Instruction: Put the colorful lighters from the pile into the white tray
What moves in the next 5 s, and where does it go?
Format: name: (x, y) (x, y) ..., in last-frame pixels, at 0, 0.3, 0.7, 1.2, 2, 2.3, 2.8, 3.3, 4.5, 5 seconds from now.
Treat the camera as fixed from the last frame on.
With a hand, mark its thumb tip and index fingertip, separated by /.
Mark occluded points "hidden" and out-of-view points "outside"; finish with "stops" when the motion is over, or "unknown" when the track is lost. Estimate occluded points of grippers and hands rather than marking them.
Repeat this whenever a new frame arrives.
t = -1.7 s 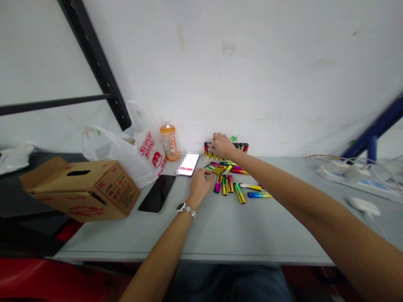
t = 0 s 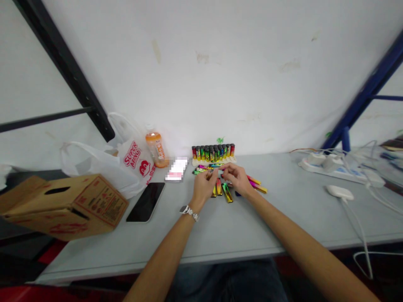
silver and gold lighter: (213, 175) (213, 175) (212, 175) (212, 174) (194, 154) stops
magenta and gold lighter: hidden hidden hidden hidden hidden hidden hidden (208, 168) (216, 167) (216, 175)
left hand: (217, 170)/(213, 182) (216, 172)/(211, 181) (215, 170)/(211, 182) (211, 167)/(215, 180) (196, 175)/(197, 176) (198, 175)/(199, 178) (200, 176)/(199, 179) (198, 177)/(199, 178) (223, 165)/(223, 169) (222, 170)/(221, 181)
right hand: (223, 175)/(219, 171) (223, 176)/(219, 174) (223, 177)/(218, 177) (219, 173)/(221, 178) (196, 151)/(195, 150) (193, 152)/(191, 152) (192, 151)/(193, 151) (208, 167)/(209, 168) (233, 163)/(230, 173) (227, 168)/(226, 179)

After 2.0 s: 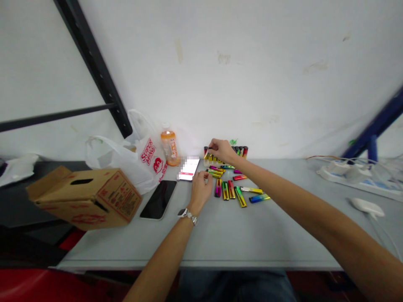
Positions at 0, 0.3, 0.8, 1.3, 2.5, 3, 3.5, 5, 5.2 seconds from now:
magenta and gold lighter: hidden hidden hidden (221, 169) (235, 168) (235, 176) (236, 177) (255, 154) (250, 153)
left hand: (210, 175)/(211, 177) (212, 176)/(212, 179) (213, 177)/(212, 180) (212, 177)/(212, 179) (240, 167)/(239, 171) (239, 172)/(236, 184) (239, 170)/(236, 185) (242, 175)/(240, 172) (242, 176)/(241, 175)
right hand: (210, 151)/(210, 150) (206, 152)/(204, 151) (206, 151)/(206, 151) (221, 168)/(221, 169) (250, 165)/(246, 176) (244, 170)/(241, 181) (243, 170)/(240, 182) (252, 153)/(253, 152) (248, 151)/(246, 150)

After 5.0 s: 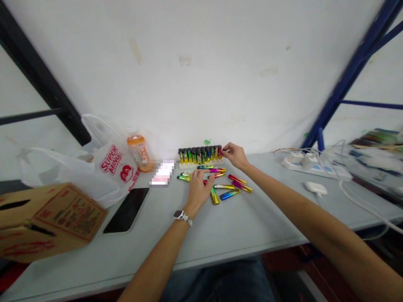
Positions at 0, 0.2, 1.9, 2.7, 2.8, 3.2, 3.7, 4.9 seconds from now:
magenta and gold lighter: (217, 170) (217, 170) (217, 170) (214, 171) (214, 167) (209, 169) (215, 173) (215, 175)
left hand: (212, 175)/(211, 172) (212, 176)/(212, 175) (212, 177)/(212, 179) (206, 176)/(208, 178) (205, 175)/(207, 177) (202, 171)/(204, 175) (205, 171)/(206, 177) (207, 172)/(208, 178)
right hand: (222, 152)/(224, 151) (219, 151)/(218, 150) (216, 150)/(214, 150) (218, 173)/(218, 172) (214, 172)/(216, 171) (207, 157)/(205, 163) (214, 162)/(214, 178) (216, 163)/(215, 179)

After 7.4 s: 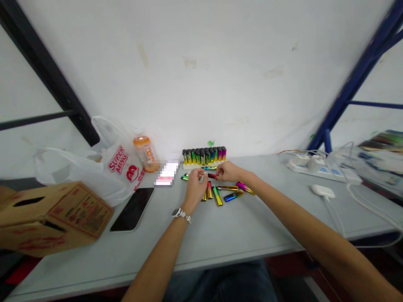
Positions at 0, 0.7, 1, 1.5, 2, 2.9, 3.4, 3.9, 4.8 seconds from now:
red and gold lighter: (215, 176) (203, 171) (202, 177) (204, 178) (204, 177) (220, 154) (216, 156) stops
blue and gold lighter: (209, 168) (209, 168) (209, 168) (209, 168) (209, 168) (209, 168) (209, 168) (209, 168) (198, 171)
left hand: (206, 174)/(205, 171) (209, 168)/(210, 174) (210, 170)/(205, 185) (214, 171)/(208, 187) (210, 172)/(209, 184) (208, 173)/(208, 171) (205, 174)/(206, 177) (202, 174)/(205, 177) (203, 167)/(205, 172)
right hand: (216, 179)/(218, 179) (218, 172)/(219, 178) (216, 175)/(217, 182) (216, 176)/(217, 182) (215, 176)/(216, 182) (218, 156)/(219, 154) (216, 156)/(214, 155) (218, 162)/(215, 152) (209, 174)/(210, 177)

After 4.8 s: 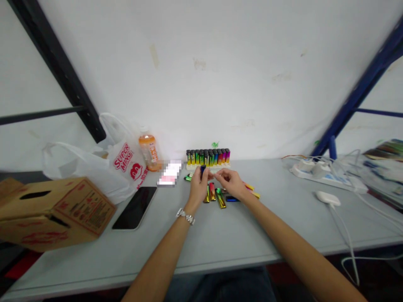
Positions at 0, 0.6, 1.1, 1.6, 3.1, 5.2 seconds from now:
blue and gold lighter: (203, 172) (210, 179) (210, 180) (215, 177) (225, 157) (224, 158)
green and gold lighter: hidden hidden hidden hidden (208, 185) (225, 178)
left hand: (209, 168)/(210, 173) (216, 175)/(214, 186) (217, 175)/(215, 188) unknown
right hand: (215, 176)/(215, 178) (220, 174)/(220, 182) (220, 175)/(220, 183) (217, 176)/(220, 182) (227, 158)/(224, 151) (228, 168)/(226, 181)

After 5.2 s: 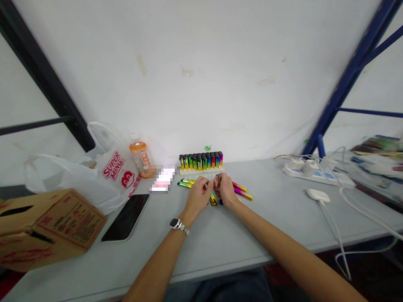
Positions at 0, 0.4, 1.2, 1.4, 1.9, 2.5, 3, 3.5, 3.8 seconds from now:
green and gold lighter: (216, 182) (209, 177) (184, 164) (187, 164) stops
green and gold lighter: (212, 199) (212, 199) (212, 199) (212, 199) (212, 199) (210, 197) (212, 177) (219, 178) (219, 178)
left hand: (213, 181)/(211, 190) (212, 178)/(210, 177) (187, 164)/(188, 162) (190, 163)/(191, 162) (191, 162)/(194, 163) (186, 165)/(190, 156) (198, 180)/(200, 181) (201, 181)/(204, 184) (201, 182)/(204, 184)
right hand: (219, 171)/(218, 184) (213, 174)/(211, 181) (206, 182)/(206, 179) (204, 186)/(203, 185) (207, 184)/(207, 187) (206, 191)/(211, 192) (210, 179)/(212, 181) (212, 173)/(216, 185) (213, 175)/(216, 183)

